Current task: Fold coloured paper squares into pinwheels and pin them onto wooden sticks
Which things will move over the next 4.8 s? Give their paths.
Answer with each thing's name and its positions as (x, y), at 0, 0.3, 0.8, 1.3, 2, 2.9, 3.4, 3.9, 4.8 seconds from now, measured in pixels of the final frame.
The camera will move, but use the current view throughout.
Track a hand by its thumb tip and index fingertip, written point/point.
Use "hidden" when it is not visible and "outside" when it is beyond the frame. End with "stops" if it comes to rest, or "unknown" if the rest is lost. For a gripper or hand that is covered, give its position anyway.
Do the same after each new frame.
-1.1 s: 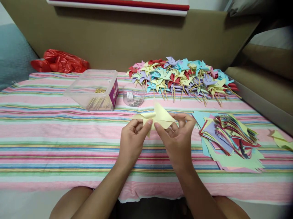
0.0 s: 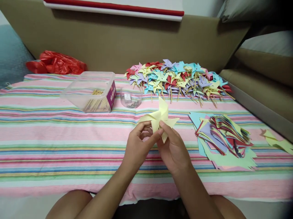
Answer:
yellow paper pinwheel: (160, 119) (156, 121) (143, 118) (152, 119) (154, 121) (143, 118) (143, 122) (122, 116) (109, 109)
left hand: (162, 129)/(158, 124) (154, 123)/(153, 126) (143, 118)/(144, 119) (151, 122)/(151, 125) (154, 124)/(152, 128) (143, 118)/(143, 124) (143, 122)/(141, 135) (117, 115)/(127, 120) (105, 109)/(114, 113)
right hand: (161, 121)/(159, 120) (155, 123)/(154, 121) (154, 130)/(155, 123) (158, 125)/(157, 127) (156, 125)/(160, 129) (180, 119)/(181, 118) (148, 109)/(148, 109) (129, 102)/(131, 99) (161, 119)/(163, 123)

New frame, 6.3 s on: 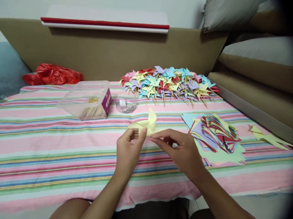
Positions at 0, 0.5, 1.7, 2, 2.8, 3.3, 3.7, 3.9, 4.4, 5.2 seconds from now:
yellow paper pinwheel: (149, 125) (152, 126) (156, 128) (156, 128) (160, 128) (157, 143) (155, 141) (160, 125) (153, 116) (173, 105)
small metal pin: (151, 136) (154, 135) (156, 134) (156, 133) (158, 133) (158, 136) (156, 135) hidden hidden hidden
left hand: (147, 129)/(145, 136) (151, 131)/(149, 137) (153, 135)/(152, 143) (154, 135)/(155, 140) (154, 137)/(155, 133) (150, 142)/(158, 140) (150, 140)/(156, 137) (149, 136)/(153, 124) (141, 128)/(137, 110) unknown
right hand: (154, 139)/(153, 140) (157, 135)/(155, 137) (158, 135)/(157, 136) (159, 134)/(158, 135) (160, 134)/(159, 130) (162, 137)/(161, 138) (160, 138)/(159, 138) (160, 128)/(159, 125) (155, 118)/(154, 112) (174, 105)/(171, 106)

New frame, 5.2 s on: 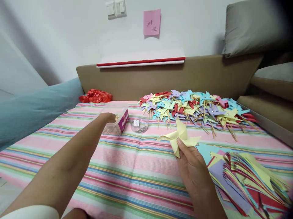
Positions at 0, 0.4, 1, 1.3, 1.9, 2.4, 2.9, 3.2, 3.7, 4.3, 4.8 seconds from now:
yellow paper pinwheel: (179, 137) (180, 137) (176, 139) (177, 139) (170, 150) (155, 164) (153, 169) (153, 170) (152, 169) (151, 163) (154, 142)
wooden stick: hidden hidden hidden (124, 94) (150, 143) (157, 152) (156, 157) (156, 158) (154, 159) (150, 160) (142, 152)
right hand: (178, 139)/(177, 137) (179, 138)/(176, 133) (176, 140)/(172, 135) (176, 140)/(175, 140) (173, 148)/(172, 146) (160, 160)/(162, 160) (157, 164)/(155, 164) (159, 164)/(155, 165) (158, 166)/(156, 163) (155, 162)/(158, 150) (164, 143)/(165, 135)

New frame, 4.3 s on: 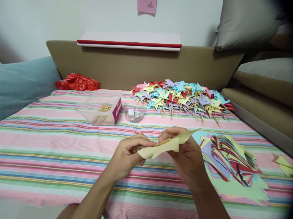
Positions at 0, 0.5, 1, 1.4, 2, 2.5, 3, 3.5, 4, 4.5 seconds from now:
yellow paper pinwheel: (165, 146) (158, 127) (133, 120) (167, 87) (170, 85) stops
wooden stick: (157, 145) (144, 139) (140, 142) (169, 102) hidden hidden hidden hidden hidden hidden
yellow slit paper square: hidden hidden hidden hidden hidden (231, 138) (225, 138) (225, 140) (266, 133) (160, 140)
small metal pin: hidden (158, 127) (133, 120) hidden hidden hidden hidden hidden hidden hidden
left hand: (152, 151)/(159, 149) (151, 137)/(153, 140) (142, 130)/(143, 131) (156, 145)/(155, 145) (164, 154)/(162, 156) (164, 153)/(162, 158) (165, 157)/(163, 161) (165, 158)/(163, 163) (165, 159)/(162, 163) (158, 140)/(160, 140)
right hand: (166, 146)/(169, 133) (169, 128)/(167, 121) (139, 145)/(141, 159) (166, 101)/(167, 111) (225, 134)/(223, 139) (231, 138)/(234, 140) (228, 139)/(229, 140) (223, 139)/(226, 143) (274, 140)/(272, 133) (172, 135)/(163, 131)

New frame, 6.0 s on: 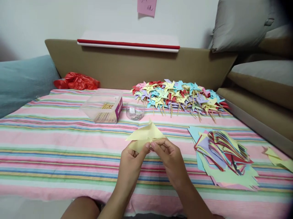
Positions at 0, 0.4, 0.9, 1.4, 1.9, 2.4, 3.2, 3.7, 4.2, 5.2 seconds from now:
yellow slit paper square: (147, 136) (148, 139) (154, 148) (162, 143) (147, 139) (145, 140) (152, 142) (153, 142) (157, 147) (161, 144)
left hand: (151, 143)/(150, 141) (152, 146)/(152, 147) (155, 153)/(152, 143) (157, 150)/(154, 142) (145, 141)/(145, 146) (144, 142)/(144, 146) (152, 146)/(151, 151) (154, 147)/(151, 151) (155, 148)/(151, 145) (159, 151)/(156, 147)
right hand: (152, 143)/(152, 147) (154, 146)/(155, 148) (164, 145)/(158, 145) (162, 143)/(159, 134) (163, 146)/(171, 129) (155, 152)/(151, 152) (155, 148)/(159, 152) (154, 148)/(159, 153) (167, 146)/(162, 141) (161, 145)/(158, 141)

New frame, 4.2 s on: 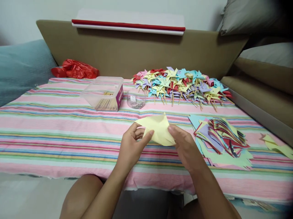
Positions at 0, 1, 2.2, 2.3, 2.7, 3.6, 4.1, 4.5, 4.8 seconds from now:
yellow slit paper square: (157, 130) (161, 127) (149, 127) (150, 127) (153, 127) (155, 127) (159, 133) (165, 125) (158, 127)
left hand: (154, 130)/(150, 128) (158, 132)/(155, 130) (147, 126)/(147, 134) (148, 127)/(148, 135) (152, 128)/(151, 136) (154, 129)/(148, 140) (157, 135)/(155, 141) (164, 135)/(160, 129) (157, 129)/(157, 129)
right hand: (166, 128)/(162, 125) (160, 128)/(158, 125) (154, 133)/(154, 136) (156, 132)/(155, 135) (156, 133)/(157, 136) (155, 133)/(166, 121) (158, 135)/(155, 131) (165, 126)/(161, 123) (158, 129)/(155, 126)

